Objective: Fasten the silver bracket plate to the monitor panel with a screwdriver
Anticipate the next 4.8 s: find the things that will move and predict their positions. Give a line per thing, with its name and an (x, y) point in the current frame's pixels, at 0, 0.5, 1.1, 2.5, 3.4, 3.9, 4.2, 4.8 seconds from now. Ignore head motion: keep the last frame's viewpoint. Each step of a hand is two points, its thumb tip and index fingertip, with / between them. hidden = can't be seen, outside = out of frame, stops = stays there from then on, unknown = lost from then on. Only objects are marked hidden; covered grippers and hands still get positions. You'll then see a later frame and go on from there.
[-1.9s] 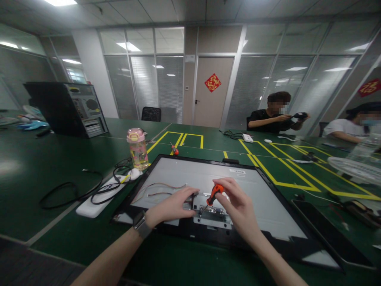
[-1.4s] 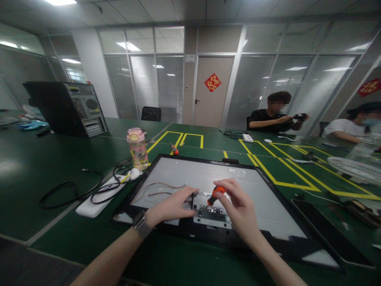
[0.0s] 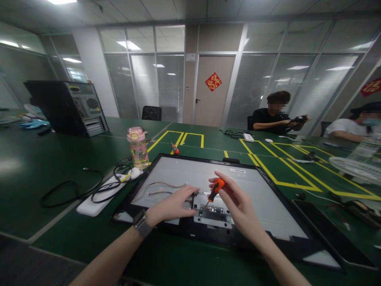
orange and black screwdriver: (212, 195) (212, 196) (214, 197) (217, 190) hidden hidden hidden (260, 208)
right hand: (220, 190)/(214, 175) (219, 191)/(214, 179) (223, 187)/(218, 178) (229, 183)/(228, 171) (238, 213)/(235, 197) (232, 218)/(226, 198) (232, 218)/(226, 198) (267, 222)/(267, 212)

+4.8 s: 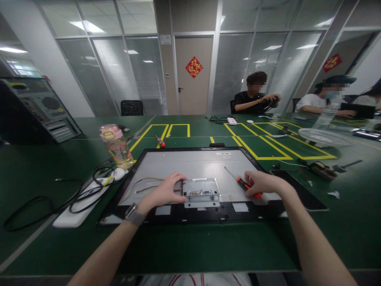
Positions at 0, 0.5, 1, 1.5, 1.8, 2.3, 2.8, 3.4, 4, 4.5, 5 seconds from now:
orange and black screwdriver: (243, 184) (213, 161) (211, 177) (206, 179) (203, 179) (198, 179) (201, 180) (199, 183) stops
right hand: (249, 194)/(249, 185) (223, 161)/(224, 156) (214, 166)/(221, 162) (210, 170)/(217, 164) (206, 173)/(209, 163) (205, 166)/(201, 158) (213, 165)/(206, 161) (208, 172)/(202, 166) stops

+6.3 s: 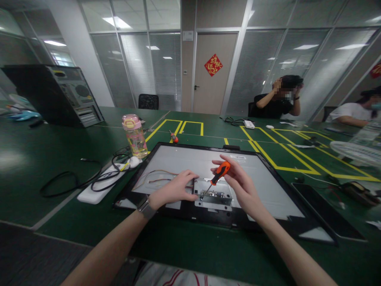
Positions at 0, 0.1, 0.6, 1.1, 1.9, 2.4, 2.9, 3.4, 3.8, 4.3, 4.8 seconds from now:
orange and black screwdriver: (215, 180) (215, 179) (219, 180) (219, 181) (220, 180) (220, 185) (216, 183) (227, 175) (235, 170) stops
left hand: (197, 199)/(202, 179) (197, 198)/(202, 179) (197, 198)/(202, 179) (197, 198)/(202, 179) (197, 197)/(202, 179) (197, 197)/(202, 179) (197, 197)/(203, 179) (196, 198)/(203, 184) (200, 198)/(207, 200) (200, 197)/(203, 203) (199, 188)/(200, 189)
right hand: (226, 174)/(221, 158) (225, 173)/(221, 157) (228, 171)/(225, 159) (230, 170)/(225, 165) (238, 165)/(230, 166) (236, 170)/(227, 171) (229, 170)/(222, 167) (235, 164)/(239, 157) (243, 165)/(244, 164) stops

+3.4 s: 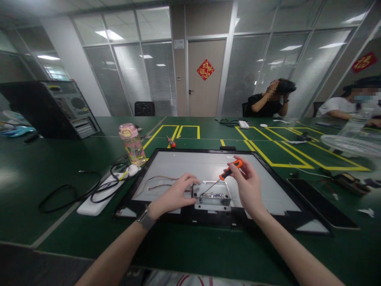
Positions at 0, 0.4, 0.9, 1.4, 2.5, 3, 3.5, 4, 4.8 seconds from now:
orange and black screwdriver: (224, 176) (232, 170) (231, 170) (231, 170) (231, 171) (230, 170) (230, 171) (228, 171) (219, 181)
left hand: (196, 201)/(202, 187) (200, 201)/(207, 202) (199, 200)/(203, 205) (198, 191)/(199, 192) (199, 196)/(205, 198) (200, 199)/(201, 205) (199, 200)/(199, 206) (199, 201)/(200, 205) (196, 187)/(201, 182)
right hand: (230, 165)/(233, 158) (239, 165)/(239, 164) (236, 166)/(237, 165) (236, 165)/(237, 165) (235, 165)/(237, 166) (234, 165)/(237, 166) (234, 165)/(236, 166) (238, 161)/(241, 159) (224, 173)/(227, 162)

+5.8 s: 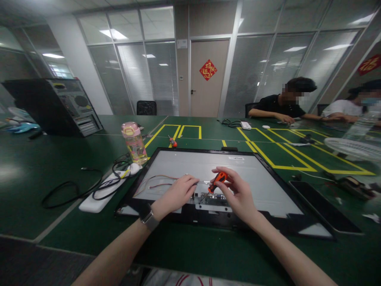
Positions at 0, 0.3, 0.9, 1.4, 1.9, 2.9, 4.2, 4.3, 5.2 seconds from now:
orange and black screwdriver: (213, 187) (221, 178) (241, 183) (240, 184) (240, 185) (240, 184) (222, 181) (221, 182) (217, 185)
left hand: (196, 186)/(202, 183) (196, 187)/(202, 182) (208, 201)/(211, 204) (201, 196)/(204, 196) (200, 194)/(208, 197) (201, 200)/(202, 206) (199, 192)/(203, 181) (198, 197)/(203, 180) (196, 202)/(205, 183)
right hand: (218, 182)/(217, 170) (232, 171)/(234, 161) (235, 164)/(234, 169) (232, 166)/(232, 171) (232, 167)/(232, 171) (232, 167)/(233, 171) (232, 170)/(233, 162) (231, 172)/(231, 164) (228, 177)/(227, 168)

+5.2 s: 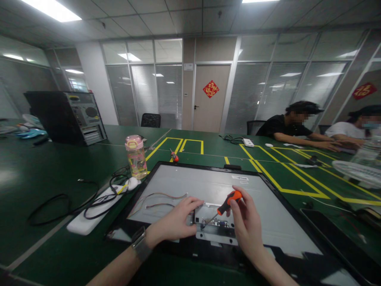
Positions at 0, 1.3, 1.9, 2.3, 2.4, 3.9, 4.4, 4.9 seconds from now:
orange and black screwdriver: (221, 210) (213, 207) (209, 205) (213, 206) (213, 205) (210, 206) (214, 207) (217, 208)
right hand: (233, 201)/(232, 190) (219, 201)/(215, 183) (213, 198)/(205, 184) (220, 199)/(214, 184) (220, 198)/(215, 184) (214, 203)/(208, 187) (218, 201)/(214, 189) (222, 197)/(217, 190)

